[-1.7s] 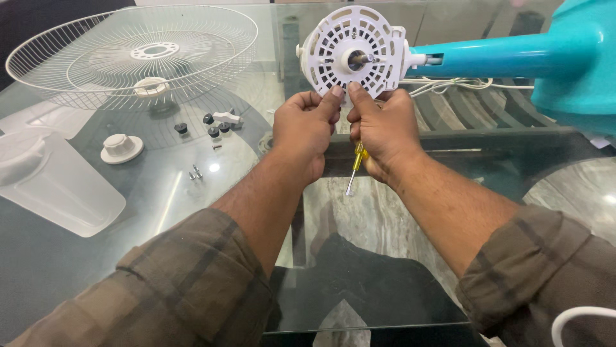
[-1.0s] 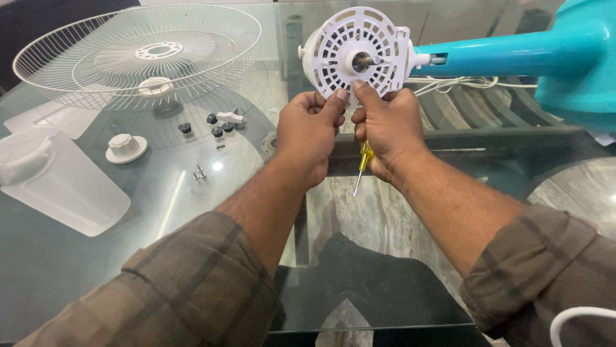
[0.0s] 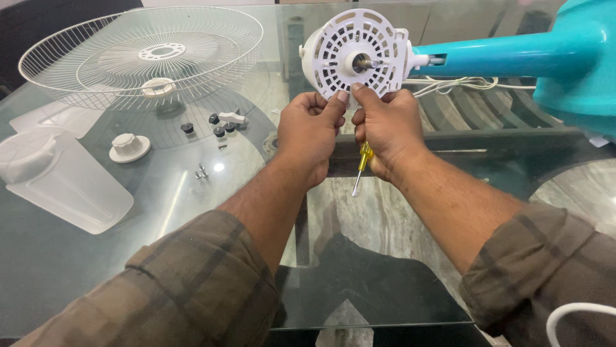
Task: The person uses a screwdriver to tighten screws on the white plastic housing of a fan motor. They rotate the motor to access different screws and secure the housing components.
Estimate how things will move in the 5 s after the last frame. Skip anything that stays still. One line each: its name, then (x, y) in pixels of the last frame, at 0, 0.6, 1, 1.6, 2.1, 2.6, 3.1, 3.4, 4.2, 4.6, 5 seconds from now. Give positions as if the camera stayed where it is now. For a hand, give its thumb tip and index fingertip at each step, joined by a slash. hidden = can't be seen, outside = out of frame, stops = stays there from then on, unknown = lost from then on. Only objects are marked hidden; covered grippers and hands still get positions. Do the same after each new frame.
yellow-handled screwdriver: (365, 159) (367, 158) (366, 157) (362, 158) (359, 157) (362, 154) (369, 156) (371, 129) (346, 113) (356, 111) (373, 102)
fan with white motor housing and teal stand: (360, 60) (354, 62) (357, 59) (355, 45) (355, 57) (355, 41) (358, 38) (358, 36) (354, 42) (352, 44) (355, 38)
left hand: (344, 93)/(334, 106) (337, 95)/(329, 102) (326, 76)/(322, 103) (365, 52)/(377, 53) (331, 57)/(338, 91) (359, 120)/(338, 86) (353, 110)/(352, 74) (351, 107)/(344, 73) (337, 108)/(341, 84) (338, 107)/(346, 84) (343, 107)/(336, 77)
right hand: (356, 87)/(369, 96) (360, 90)/(365, 95) (355, 87)/(364, 97) (363, 91)/(359, 82) (352, 89)/(358, 95) (362, 87)/(371, 79) (370, 89)/(372, 85) (386, 118)/(394, 90) (348, 115)/(337, 116) (364, 108)/(344, 102) (383, 91)/(365, 96)

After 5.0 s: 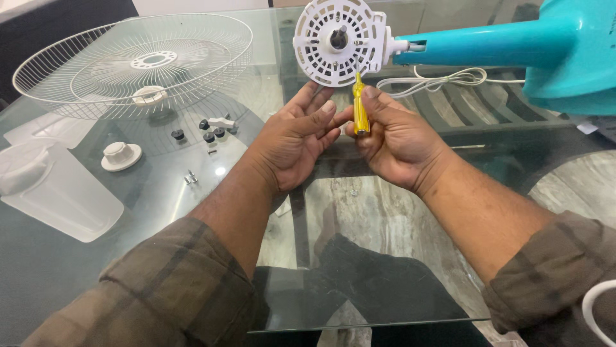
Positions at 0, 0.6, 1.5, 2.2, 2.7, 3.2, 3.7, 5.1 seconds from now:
left hand: (329, 107)/(323, 78) (346, 122)/(331, 71) (346, 122)/(331, 75) (357, 130)/(336, 74) (360, 127)/(338, 75) (356, 119)/(344, 75) (354, 112)/(341, 71) (360, 114)/(346, 76)
right hand: (369, 90)/(352, 96) (364, 91)/(344, 99) (367, 88)/(344, 103) (361, 87)/(346, 109) (365, 80)/(343, 104) (363, 86)/(366, 78) (344, 98)/(344, 79) (349, 95)/(350, 80)

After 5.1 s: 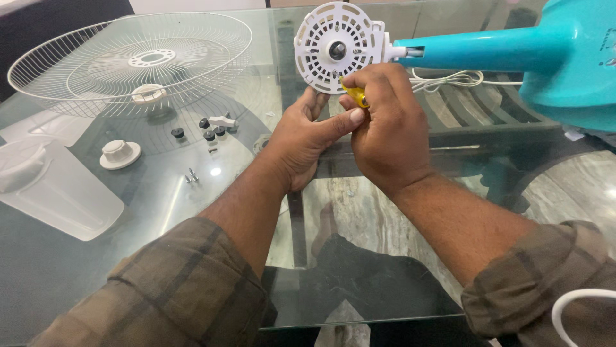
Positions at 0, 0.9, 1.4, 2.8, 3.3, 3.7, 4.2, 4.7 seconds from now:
right hand: (349, 96)/(349, 82) (352, 112)/(340, 75) (371, 78)/(339, 104) (354, 79)/(348, 98) (359, 87)/(340, 95) (361, 81)/(337, 101) (358, 85)/(343, 99) (362, 88)/(336, 90)

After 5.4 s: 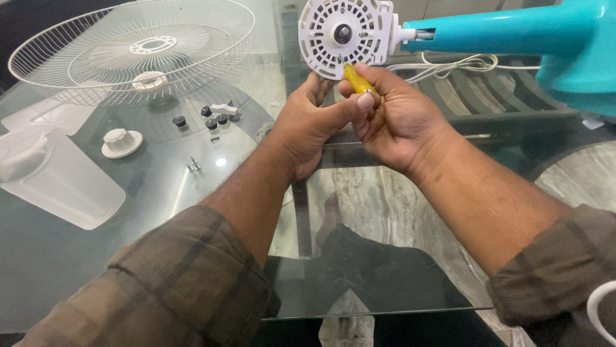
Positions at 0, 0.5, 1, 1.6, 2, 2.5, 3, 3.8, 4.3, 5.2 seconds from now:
right hand: (364, 63)/(352, 75) (366, 67)/(341, 77) (363, 73)/(346, 82) (362, 67)/(349, 80) (364, 70)/(338, 82) (361, 79)/(344, 86) (356, 80)/(346, 91) (360, 73)/(345, 86) (370, 65)/(343, 94) (356, 78)/(344, 93)

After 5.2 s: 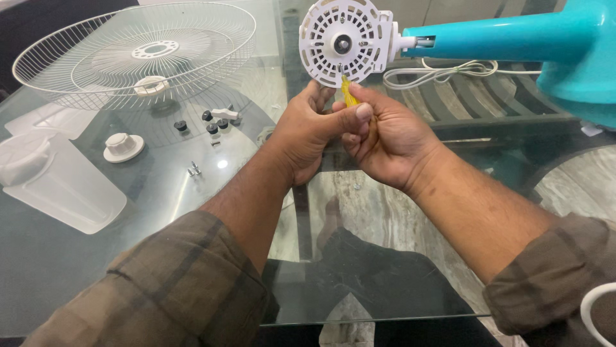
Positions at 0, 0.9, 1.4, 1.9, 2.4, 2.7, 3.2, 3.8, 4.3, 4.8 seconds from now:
left hand: (365, 110)/(354, 77) (360, 109)/(353, 77) (357, 107)/(351, 82) (365, 109)/(352, 79) (367, 113)/(351, 89) (363, 114)/(353, 78) (363, 121)/(352, 85) (364, 125)/(353, 78) (365, 132)/(356, 81) (366, 131)/(354, 73)
right hand: (356, 84)/(344, 98) (362, 81)/(343, 92) (356, 88)/(341, 99) (353, 85)/(337, 97) (355, 84)/(336, 96) (354, 87)/(338, 97) (361, 88)/(331, 94) (357, 93)/(333, 97) (361, 89)/(334, 88) (357, 84)/(341, 93)

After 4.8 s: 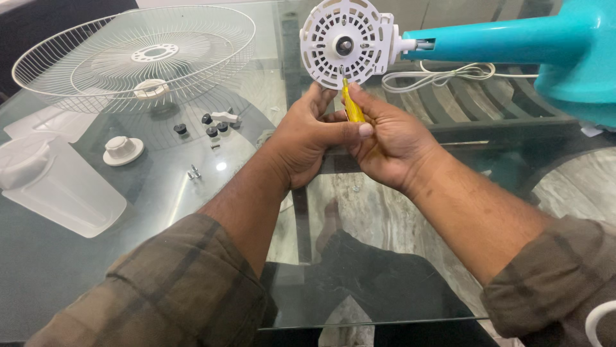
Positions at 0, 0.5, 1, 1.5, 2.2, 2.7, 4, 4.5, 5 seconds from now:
yellow-handled screwdriver: (351, 104) (350, 97) (348, 97) (350, 96) (352, 94) (354, 96) (422, 95) (453, 70) (431, 71)
fan with white motor housing and teal stand: (345, 44) (345, 46) (344, 47) (344, 46) (343, 47) (343, 48) (340, 60) (340, 61) (336, 64)
left hand: (366, 133)/(354, 75) (363, 120)/(354, 83) (364, 122)/(352, 79) (362, 120)/(354, 77) (363, 121)/(353, 75) (370, 115)/(356, 72) (318, 76)/(334, 92) (306, 66)/(327, 87) (308, 70)/(321, 97)
right hand: (357, 85)/(341, 95) (367, 87)/(342, 92) (361, 87)/(346, 98) (365, 78)/(346, 90) (368, 85)/(351, 87) (362, 76)/(350, 86) (420, 70)/(414, 78) (442, 58)/(431, 78) (416, 63)/(410, 83)

